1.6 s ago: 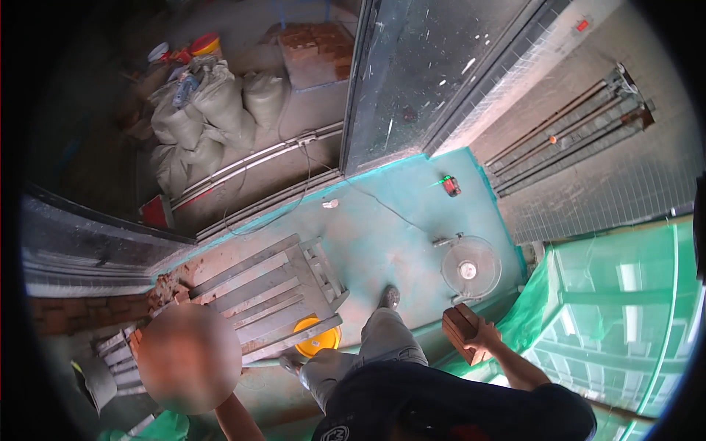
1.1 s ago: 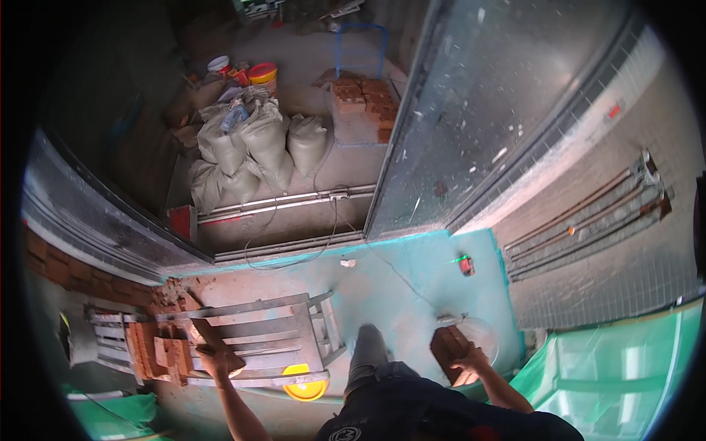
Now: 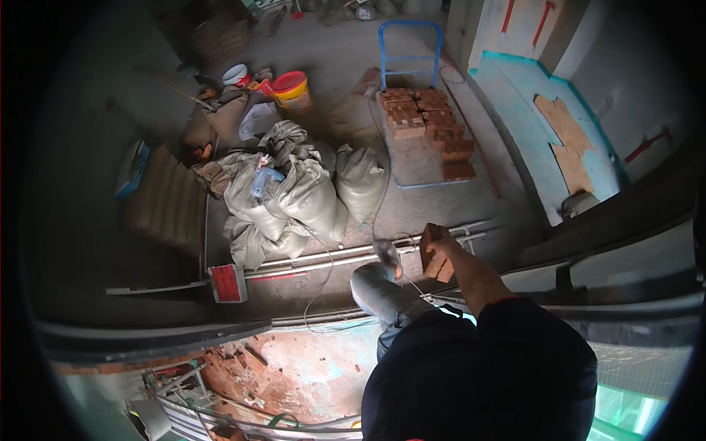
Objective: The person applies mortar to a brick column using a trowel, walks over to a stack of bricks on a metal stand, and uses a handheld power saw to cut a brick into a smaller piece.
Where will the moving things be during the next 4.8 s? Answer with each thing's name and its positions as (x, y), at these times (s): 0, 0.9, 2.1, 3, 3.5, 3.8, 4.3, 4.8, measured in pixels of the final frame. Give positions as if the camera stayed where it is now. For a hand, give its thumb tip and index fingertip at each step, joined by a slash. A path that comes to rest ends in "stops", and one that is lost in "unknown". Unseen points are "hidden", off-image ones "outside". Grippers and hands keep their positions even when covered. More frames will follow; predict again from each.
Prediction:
bunch of red bricks: (437, 252) (432, 164) (435, 162) hidden hidden hidden hidden hidden
left hand: (296, 381)/(280, 374) (342, 193)/(336, 186) (355, 244)/(345, 238) (392, 318)/(393, 323) (419, 334)/(418, 333) (430, 334)/(427, 337) (358, 400)/(362, 400) (303, 423)/(308, 429)
right hand: (433, 246)/(444, 226) (428, 160)/(444, 172) (439, 159)/(443, 170) (361, 187)/(365, 186) (303, 193)/(308, 194) (307, 148)/(304, 153) (309, 152)/(307, 157) (267, 170)/(266, 177)

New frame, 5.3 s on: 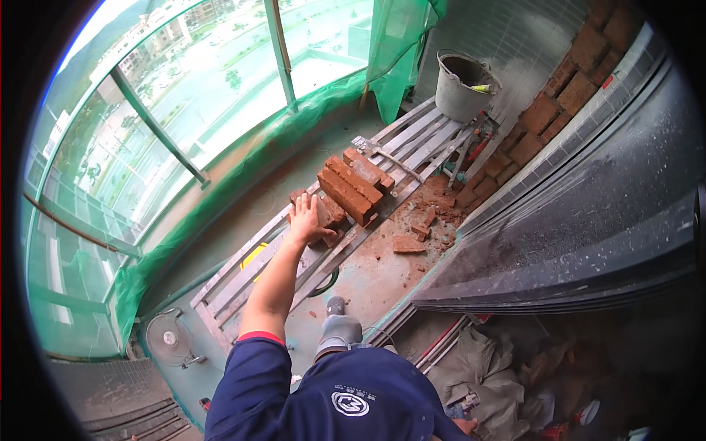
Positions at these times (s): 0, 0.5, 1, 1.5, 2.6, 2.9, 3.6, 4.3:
blue and silver handheld power saw: (461, 408) (461, 408) (461, 408) hidden hidden hidden (460, 388) (449, 325)
grooved red brick: (321, 209) (321, 209) (321, 209) (321, 209) (296, 207) (270, 215) (305, 220) (361, 185)
broken red half brick: (301, 206) (254, 261) stops
narrow red brick piece: hidden (303, 230) (304, 233) (297, 243) (291, 234) stops
left hand: (331, 235)/(314, 196) (270, 273)/(256, 241) (307, 233)/(288, 221) (298, 245)/(284, 224) (283, 224)/(287, 214) (257, 224)/(288, 216) (300, 211)/(307, 212) (358, 181)/(345, 187)
right hand: (475, 405)/(469, 401) (448, 388)/(438, 385) (466, 371)/(456, 369) (467, 379)/(457, 376) (456, 389)/(446, 386) (451, 390)/(441, 387) (462, 382)/(451, 378) (445, 299)/(442, 299)

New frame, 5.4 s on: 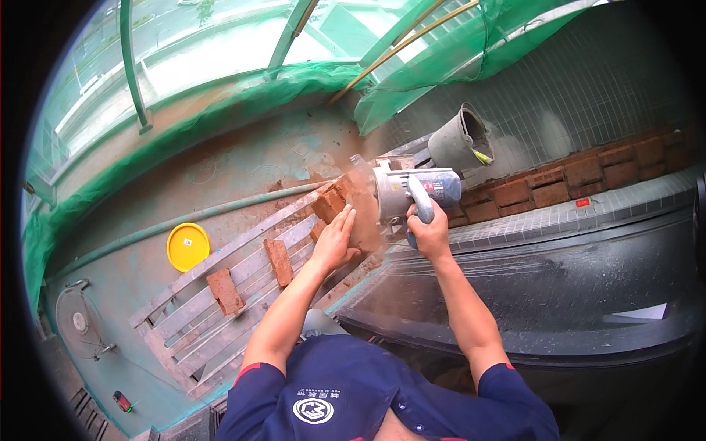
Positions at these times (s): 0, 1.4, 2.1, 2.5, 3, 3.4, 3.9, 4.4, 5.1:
blue and silver handheld power saw: (413, 191) (391, 187) (394, 195) (394, 205) (399, 219) (400, 226) (406, 262) (439, 277) (432, 245)
grooved red brick: (360, 215) (358, 212) (358, 209) (358, 208) (358, 207) (358, 204) (361, 206) (361, 218) (337, 220)
left hand: (356, 251)/(354, 212) (360, 250)/(359, 210) (363, 250)/(361, 209) (364, 248)/(361, 208) (363, 247)/(358, 208) (361, 247)/(357, 208) (358, 248)/(355, 207) (366, 218)/(340, 199) (347, 220)/(327, 208)
right hand: (411, 218)/(412, 214) (395, 199)/(394, 199) (395, 199)/(394, 199) (396, 208)/(395, 213) (399, 225)/(396, 216) (397, 238)/(397, 236) (403, 280)/(405, 279) (454, 286)/(454, 282) (443, 248)/(441, 248)

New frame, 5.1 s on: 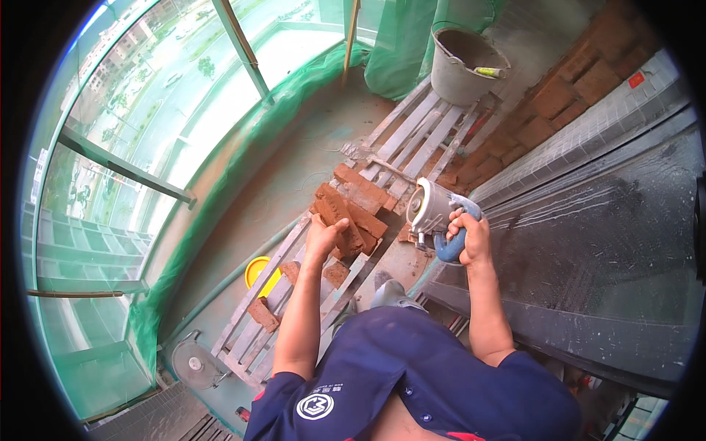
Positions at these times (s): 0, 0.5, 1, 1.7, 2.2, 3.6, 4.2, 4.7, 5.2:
blue and silver handheld power saw: (441, 216) (434, 205) (401, 186) (370, 174) (368, 178) (386, 209) (392, 222) (407, 250) (451, 180)
grooved red brick: (338, 224) (339, 225) (347, 215) (345, 213) (344, 213) (349, 215) (350, 217) (356, 211) (348, 206)
left hand: (346, 220)/(330, 213) (341, 222)/(339, 214) (345, 218)/(331, 210) (344, 221)/(333, 208) (347, 222)/(336, 209) (350, 221)/(339, 206) (352, 220)/(342, 203) (354, 220)/(344, 202) (370, 223)/(347, 220)
right hand: (458, 216)/(455, 216) (454, 211)/(451, 206) (427, 200)/(423, 193) (388, 177)/(388, 176) (379, 173)/(381, 176) (402, 213)/(402, 211) (411, 230)/(409, 227) (431, 262)/(429, 253) (470, 168)/(471, 169)

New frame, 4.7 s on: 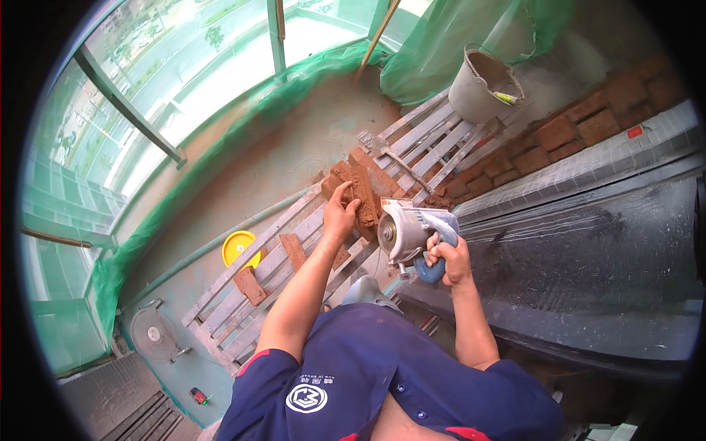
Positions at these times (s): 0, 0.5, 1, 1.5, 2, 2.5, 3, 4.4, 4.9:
blue and silver handheld power saw: (416, 235) (457, 180) (432, 151) (442, 147) stops
flat-bladed metal brick trowel: (389, 157) (389, 157) (389, 157) (396, 148) (391, 149) (417, 132) (393, 241) (435, 250) (452, 262)
grooved red brick: (361, 195) (355, 188) (354, 192) (340, 182) (340, 190) (345, 194) (343, 187) (343, 204) (384, 155)
left hand: (357, 203)/(350, 184) (372, 209)/(349, 203) (366, 214)/(340, 205) (345, 214)/(317, 188) (335, 201)/(334, 208) (340, 192)/(349, 202) (336, 175)/(353, 177) (328, 202)/(345, 198) (382, 154)/(385, 155)
right hand: (435, 250)/(434, 242) (476, 173)/(475, 173) (464, 133)/(454, 132) (402, 179)/(409, 171) (400, 172)/(407, 171) (414, 185)/(420, 184) (412, 273)/(418, 273) (425, 289)/(420, 303) (437, 300)/(426, 314)

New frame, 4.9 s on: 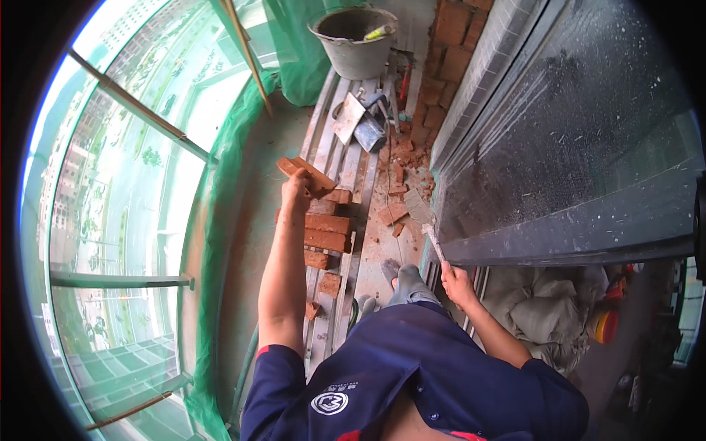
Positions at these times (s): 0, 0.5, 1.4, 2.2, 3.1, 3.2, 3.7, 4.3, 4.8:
flat-bladed metal brick trowel: (427, 227) (439, 231) (370, 194) (323, 179) (329, 181) (330, 183) (321, 183) (332, 184) (332, 184)
grooved red brick: (307, 176) (323, 171) (326, 165) stops
pair of long red bricks: (324, 232) (324, 232) (324, 232) (324, 232) (324, 232) (324, 232) (324, 232) (315, 228) (312, 240)
left hand: (309, 174)/(313, 173) (323, 181)/(321, 176) (291, 289)/(289, 288) (315, 320)/(306, 321) (350, 281)/(320, 285) (349, 283)/(320, 286) (342, 294)/(322, 297) (341, 279)/(321, 278) (346, 274)/(317, 274)
right hand: (446, 263)/(446, 281) (454, 265)/(453, 284) (406, 224)/(414, 240) (358, 187)/(356, 176) (374, 201)/(376, 192) (374, 201)/(376, 192) (356, 197)/(359, 188) (340, 240)/(348, 214) (343, 243)/(347, 222)

